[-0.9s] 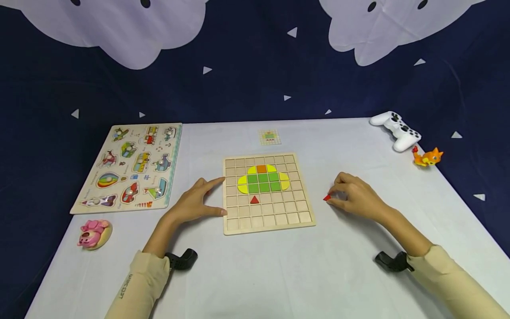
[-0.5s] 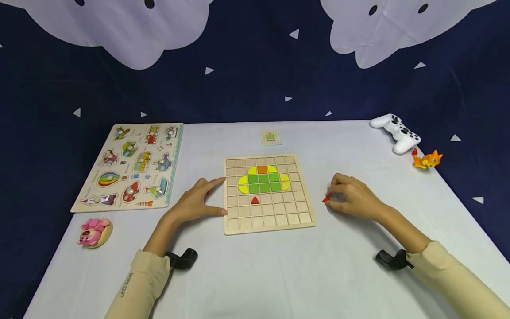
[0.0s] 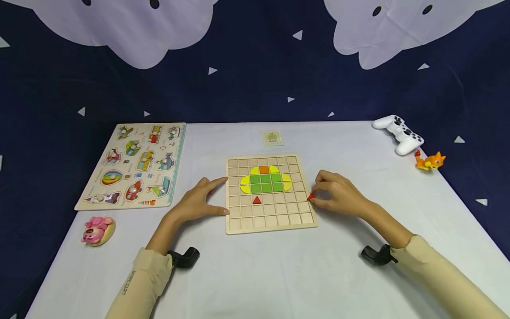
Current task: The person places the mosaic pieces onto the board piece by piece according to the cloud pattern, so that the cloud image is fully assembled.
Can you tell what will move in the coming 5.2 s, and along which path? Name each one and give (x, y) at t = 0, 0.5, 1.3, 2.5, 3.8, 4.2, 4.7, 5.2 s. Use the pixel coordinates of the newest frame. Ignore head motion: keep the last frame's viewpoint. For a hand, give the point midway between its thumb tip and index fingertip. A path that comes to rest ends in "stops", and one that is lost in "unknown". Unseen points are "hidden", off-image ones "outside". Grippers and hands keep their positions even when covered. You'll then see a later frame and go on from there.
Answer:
red triangle mosaic piece: (312, 197) (286, 199) (270, 199) stops
red triangle mosaic piece: hidden (353, 201) (353, 201) hidden (352, 202) (336, 198) (298, 197) (281, 198)
right hand: (313, 199) (288, 201) (270, 201) (301, 198) (354, 203) (339, 201) (300, 200) (281, 199)

